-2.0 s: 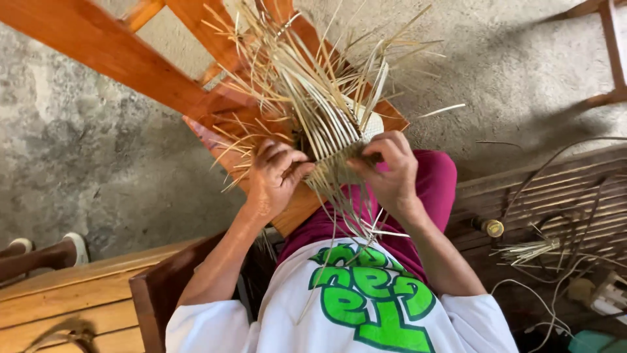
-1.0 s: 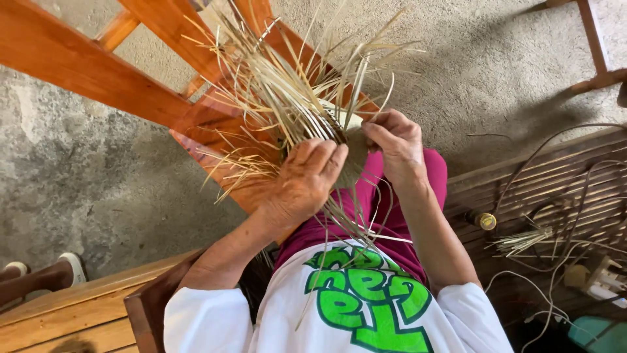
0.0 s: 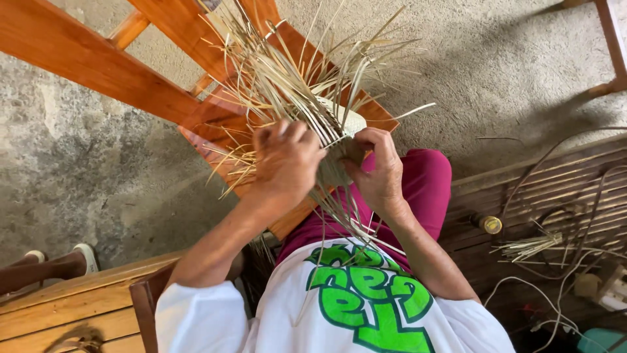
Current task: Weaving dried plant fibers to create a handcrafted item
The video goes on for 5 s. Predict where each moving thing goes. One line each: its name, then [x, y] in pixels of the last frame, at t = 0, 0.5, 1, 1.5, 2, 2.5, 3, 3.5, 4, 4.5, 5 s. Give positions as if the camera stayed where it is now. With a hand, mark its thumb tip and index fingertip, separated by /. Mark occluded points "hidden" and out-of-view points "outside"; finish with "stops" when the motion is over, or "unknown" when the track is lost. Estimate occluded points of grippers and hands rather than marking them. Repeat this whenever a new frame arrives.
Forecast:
partly woven straw basket with loose fiber ends: [333, 139] [316, 145] [321, 145] [314, 141] [315, 144] [322, 144] [310, 151] [320, 141] stops
left hand: [325, 152]/[312, 151] [295, 164]/[287, 169] [297, 161]/[291, 161] [300, 163]/[298, 162] [301, 163]/[298, 157] [300, 165]/[298, 159] [302, 167]/[297, 157] [308, 155]/[289, 164] [302, 154]/[290, 159] [292, 171]/[294, 161] [297, 167]/[295, 161]
right hand: [340, 159]/[358, 135] [337, 158]/[336, 136] [356, 183]/[366, 131] [310, 165]/[305, 157] [336, 149]/[328, 142] [344, 153]/[356, 122] [300, 136]/[291, 134] [323, 59]/[337, 27] [347, 141]/[356, 115] [346, 145]/[349, 116] [346, 142]/[350, 132]

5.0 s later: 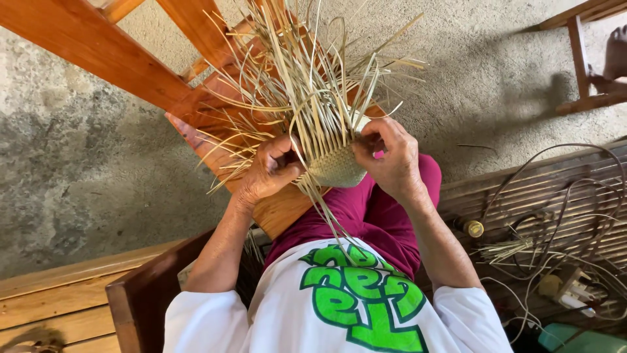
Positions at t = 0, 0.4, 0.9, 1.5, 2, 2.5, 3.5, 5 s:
right hand: [356, 145]/[362, 135] [354, 146]/[360, 139] [349, 148]/[358, 144] [345, 151]/[354, 149] [343, 149]/[353, 147] [340, 152]/[348, 152] [331, 158]/[338, 159] [321, 164]/[327, 168]

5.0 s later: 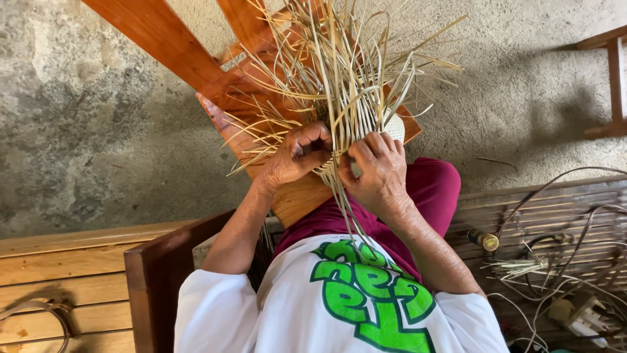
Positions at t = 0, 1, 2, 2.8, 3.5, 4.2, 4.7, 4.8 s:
left hand: [333, 154]/[329, 149] [334, 155]/[329, 149] [335, 156]/[330, 150] [336, 157]/[332, 150] [346, 156]/[333, 151] [356, 150]/[335, 148] [360, 143]/[334, 147] [365, 145]/[338, 148]
right hand: [346, 156]/[353, 159] [351, 160]/[354, 160] [395, 135]/[388, 129] [342, 149]/[343, 128] [349, 160]/[348, 148] [361, 157]/[361, 152] [359, 151]/[363, 147] [363, 138]/[360, 133]

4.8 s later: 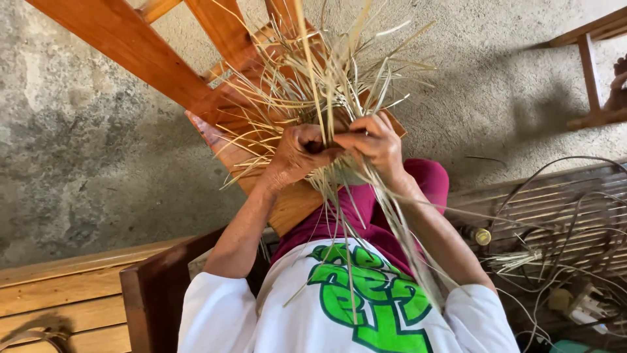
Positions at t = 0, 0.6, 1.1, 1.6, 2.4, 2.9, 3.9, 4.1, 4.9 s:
partly woven straw basket with loose fiber ends: [343, 139] [345, 138] [344, 135] [348, 136] [351, 136] [352, 137] [348, 134] [352, 134] [357, 137]
left hand: [347, 148]/[321, 153] [354, 151]/[329, 156] [349, 148]/[326, 140] [355, 145]/[329, 100] [354, 145]/[338, 102] [356, 143]/[360, 118] [347, 142]/[331, 101] [358, 141]/[336, 100] [359, 139]/[357, 130]
right hand: [346, 143]/[342, 138] [348, 132]/[344, 131] [353, 132]/[347, 134] [359, 150]/[359, 151] [369, 139]/[364, 126] [362, 140]/[364, 130] [362, 121]/[356, 119] [363, 126]/[362, 121] [363, 146]/[366, 146]

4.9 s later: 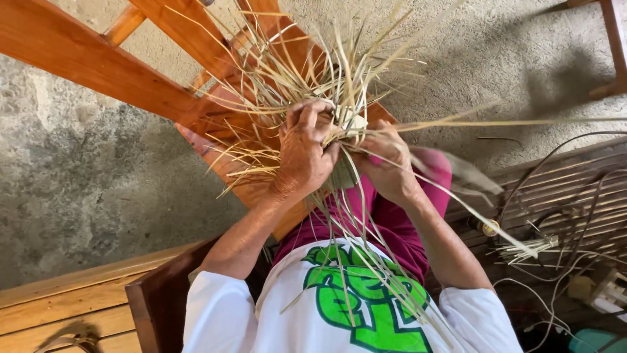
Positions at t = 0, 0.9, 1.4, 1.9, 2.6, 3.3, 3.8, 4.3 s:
partly woven straw basket with loose fiber ends: [338, 142] [326, 145] [330, 133] [333, 135] [343, 139] [326, 146] [320, 147] [315, 144]
left hand: [340, 143]/[338, 135] [283, 66]/[267, 53] [356, 167]/[353, 145] [342, 160]/[344, 148] [340, 137]/[338, 133] [306, 163]/[287, 161] [299, 164]/[292, 166] [300, 163]/[297, 164]
right hand: [346, 150]/[348, 150] [320, 219]/[320, 210] [345, 124]/[352, 125] [345, 130]/[352, 128] [363, 141]/[368, 127] [343, 161]/[345, 145] [352, 166]/[348, 140] [320, 181]/[310, 163]

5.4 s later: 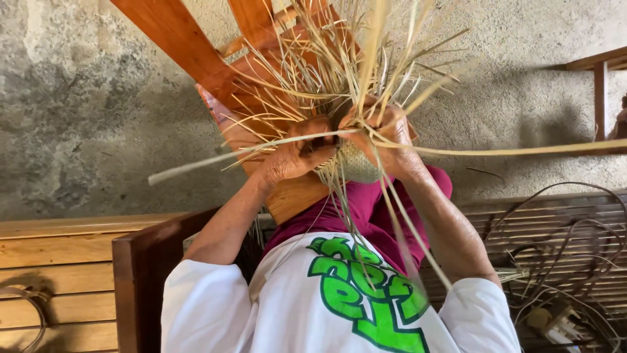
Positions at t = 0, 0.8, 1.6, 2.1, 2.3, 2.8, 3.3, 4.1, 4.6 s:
partly woven straw basket with loose fiber ends: [351, 139] [352, 137] [355, 133] [357, 132] [358, 131] stops
left hand: [337, 147]/[332, 147] [348, 146]/[331, 144] [355, 146]/[333, 146] [361, 143]/[340, 147] [360, 132]/[342, 147] [356, 140]/[340, 145] [363, 136]/[345, 147] [359, 140]/[345, 107] [362, 142]/[348, 100]
right hand: [358, 133]/[357, 123] [353, 149]/[353, 140] [356, 132]/[354, 130] [366, 134]/[364, 137] [355, 121]/[363, 102] [364, 147]/[365, 140] [363, 132]/[368, 125] [373, 155]/[373, 155] [379, 124]/[370, 119]

